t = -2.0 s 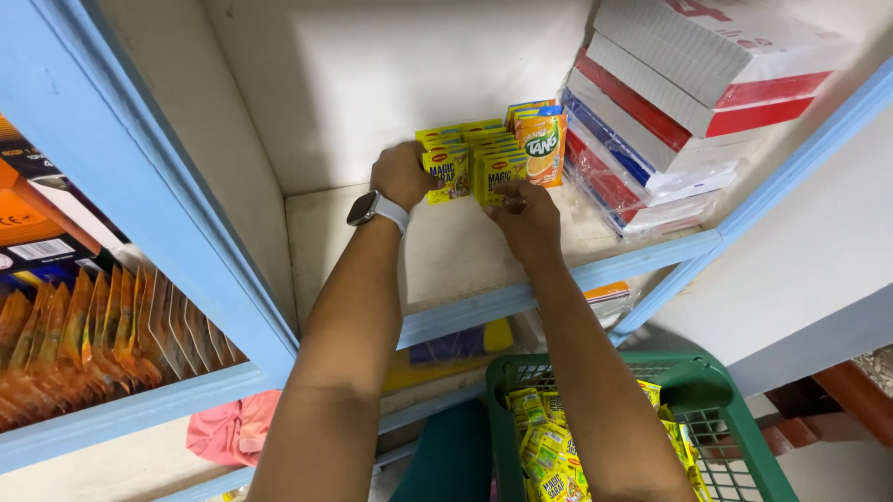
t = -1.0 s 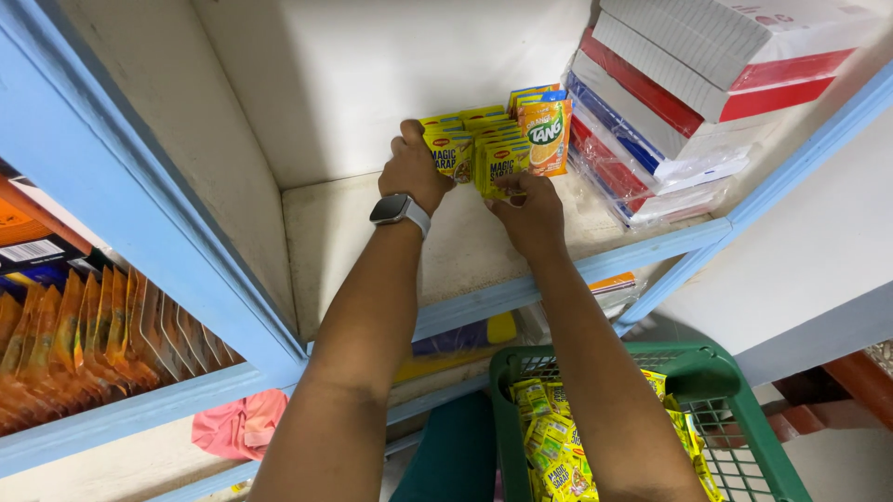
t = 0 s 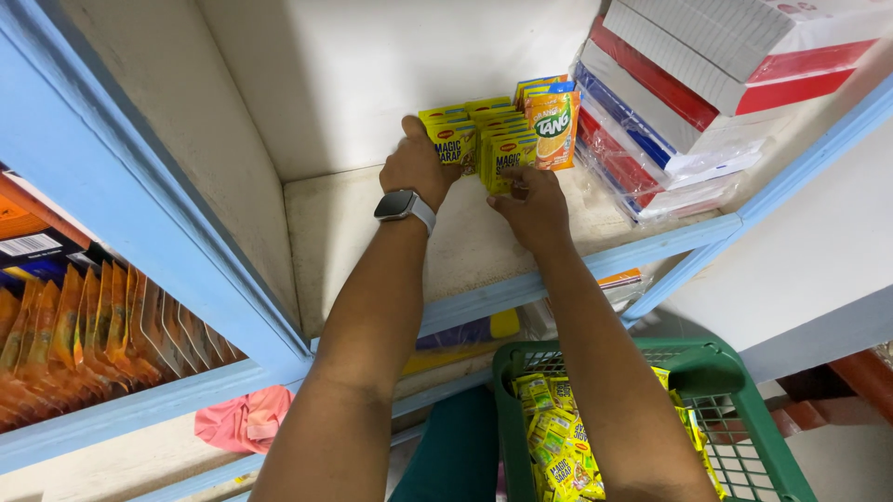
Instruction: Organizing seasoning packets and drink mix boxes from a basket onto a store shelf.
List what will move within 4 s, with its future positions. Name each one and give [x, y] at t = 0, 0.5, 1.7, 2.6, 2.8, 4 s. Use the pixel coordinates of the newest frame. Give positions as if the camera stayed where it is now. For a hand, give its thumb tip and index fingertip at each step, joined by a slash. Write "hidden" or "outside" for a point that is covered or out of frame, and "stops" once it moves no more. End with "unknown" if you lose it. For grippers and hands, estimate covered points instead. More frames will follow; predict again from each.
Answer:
yellow Magic Sarap packet: [453, 149] [453, 151] [429, 135] [429, 135] [429, 135] hidden
yellow Magic Sarap packet: hidden hidden hidden [625, 438] [625, 421] [453, 157]
left hand: [466, 169]/[418, 137] [456, 175]/[406, 139] [566, 437]/[563, 434] [610, 451]/[610, 419] [611, 424]/[613, 397] [447, 159]/[439, 128]
right hand: [492, 202]/[508, 173] [490, 203]/[507, 171] outside/[574, 501] [624, 457]/[630, 447] [624, 437]/[633, 429] [502, 188]/[515, 163]

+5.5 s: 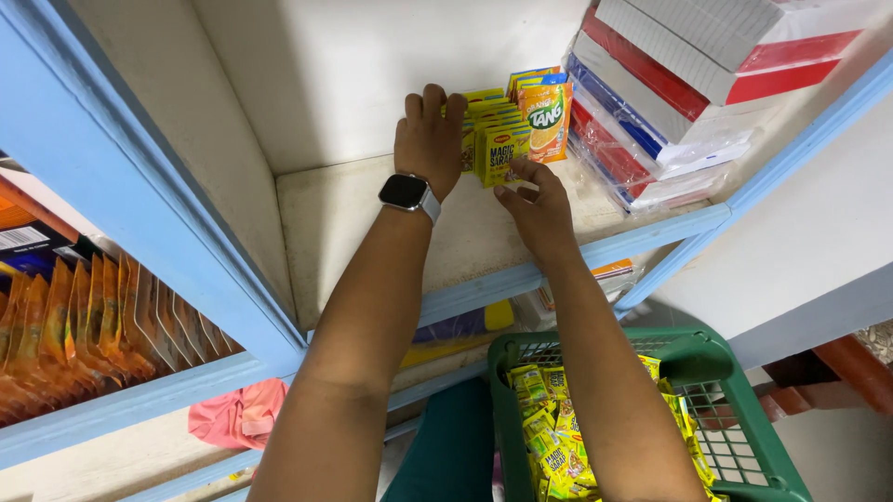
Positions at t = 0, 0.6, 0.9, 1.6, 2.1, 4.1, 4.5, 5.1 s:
pink cloth: [236, 416] [236, 416] [236, 416] [236, 416] [271, 402] hidden [367, 440] [470, 483]
left hand: [453, 142]/[457, 104] [468, 150]/[463, 92] [501, 128]/[487, 54] [553, 498]/[556, 486] [272, 398]/[243, 380] unknown
right hand: [497, 192]/[511, 164] [516, 184]/[526, 162] [577, 281]/[589, 267] outside outside/[556, 484] unknown

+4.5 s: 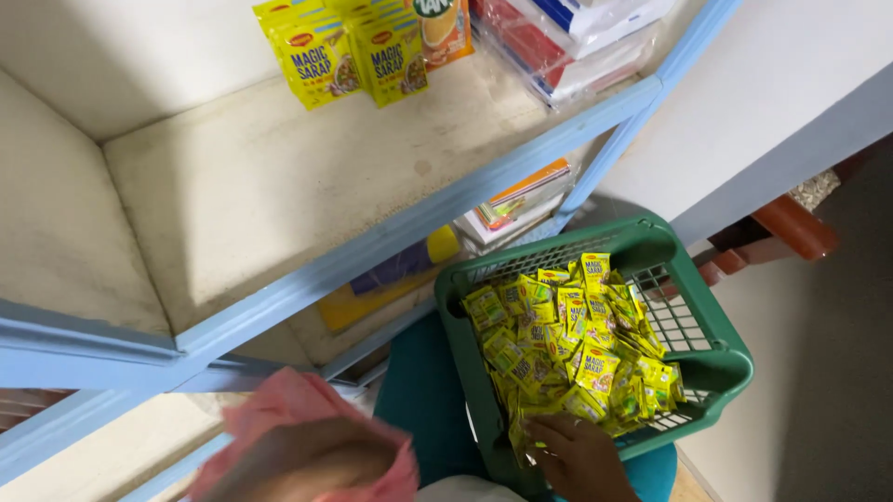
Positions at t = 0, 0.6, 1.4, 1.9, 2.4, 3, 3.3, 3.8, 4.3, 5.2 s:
pink cloth: [307, 435] [435, 441] [410, 425] stops
yellow Magic Sarap packet: hidden hidden [564, 442] [550, 102] [358, 105] [345, 88] [345, 89] [358, 82] stops
left hand: outside/[403, 429] [474, 419]/[486, 405] [561, 437]/[594, 401] [522, 106]/[525, 75] [334, 111]/[328, 74] [331, 91]/[309, 58] [333, 90]/[293, 50] [369, 117]/[316, 32] [365, 110]/[311, 29] [356, 117]/[313, 30]
right hand: [531, 454]/[527, 427] [534, 447]/[517, 423] [561, 412]/[552, 387] [575, 135]/[587, 119] [402, 101]/[404, 82] [400, 122]/[404, 91] [397, 127]/[401, 89] [394, 134]/[401, 88] stops

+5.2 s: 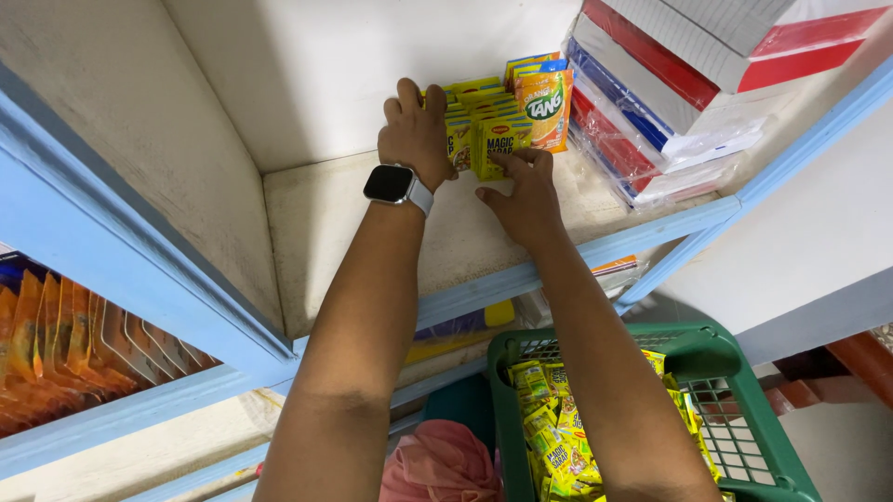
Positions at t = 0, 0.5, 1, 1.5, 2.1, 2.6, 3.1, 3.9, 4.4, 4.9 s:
yellow Magic Sarap packet: [458, 145] [458, 146] [459, 144] [445, 138] [428, 131] [428, 131] hidden hidden hidden hidden
yellow Magic Sarap packet: hidden hidden hidden hidden hidden [591, 492] [518, 135] [450, 150] [465, 150] [467, 148]
left hand: [452, 173]/[434, 101] [443, 155]/[436, 97] [455, 164]/[435, 87] unknown
right hand: [481, 195]/[497, 154] [480, 197]/[496, 156] [487, 189]/[501, 156] [638, 348]/[650, 343] [578, 499]/[574, 475] [587, 467]/[577, 445] [613, 346]/[617, 317] [515, 188]/[530, 151] [511, 166]/[510, 128] [509, 166]/[513, 130]

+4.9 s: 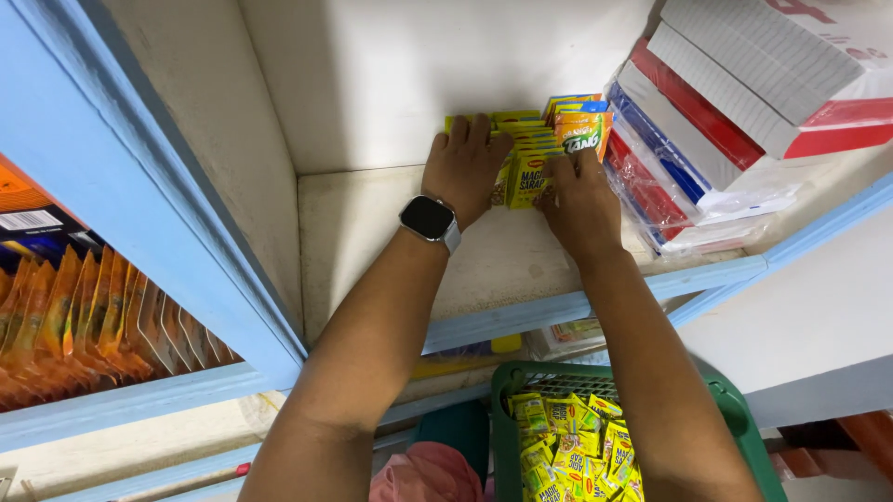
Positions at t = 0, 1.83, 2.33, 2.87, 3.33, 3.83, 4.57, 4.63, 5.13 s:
yellow Magic Sarap packet: hidden hidden hidden outside [598, 479] [622, 248] [484, 183] [485, 183] [504, 188]
yellow Magic Sarap packet: hidden hidden hidden outside [626, 501] [657, 292] [585, 207] stops
right hand: [538, 203]/[548, 169] [631, 429]/[647, 436] outside outside/[604, 486] outside/[618, 492] [665, 313]/[672, 323] [595, 216]/[598, 215] [595, 217]/[599, 216] [593, 223]/[597, 222]

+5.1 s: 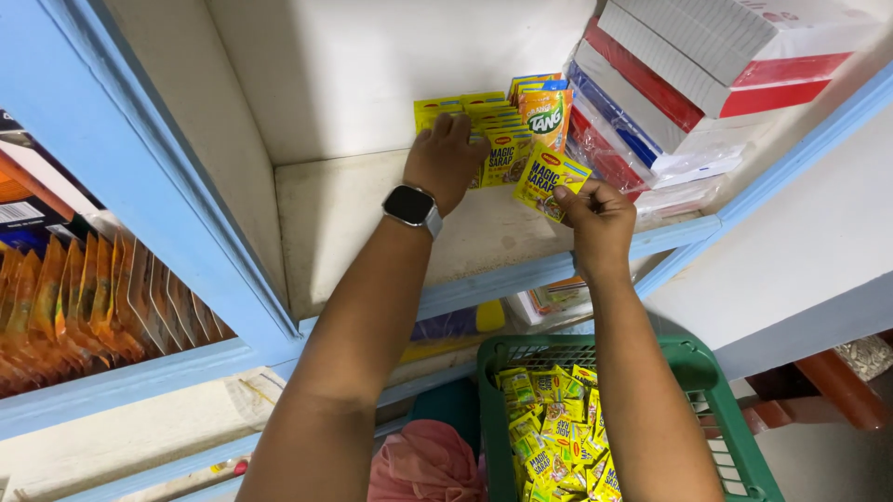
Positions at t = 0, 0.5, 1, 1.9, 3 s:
yellow Magic Sarap packet: [551, 183] [548, 184] [487, 184] [464, 162] [465, 158]
left hand: [469, 158]/[476, 150] [469, 156]/[474, 148] [485, 179]/[493, 154] [454, 143]/[464, 131] [449, 147]/[465, 126]
right hand: [558, 192]/[562, 190] [557, 194]/[561, 191] [507, 186]/[514, 180] [457, 222]/[461, 185] [455, 221]/[463, 181]

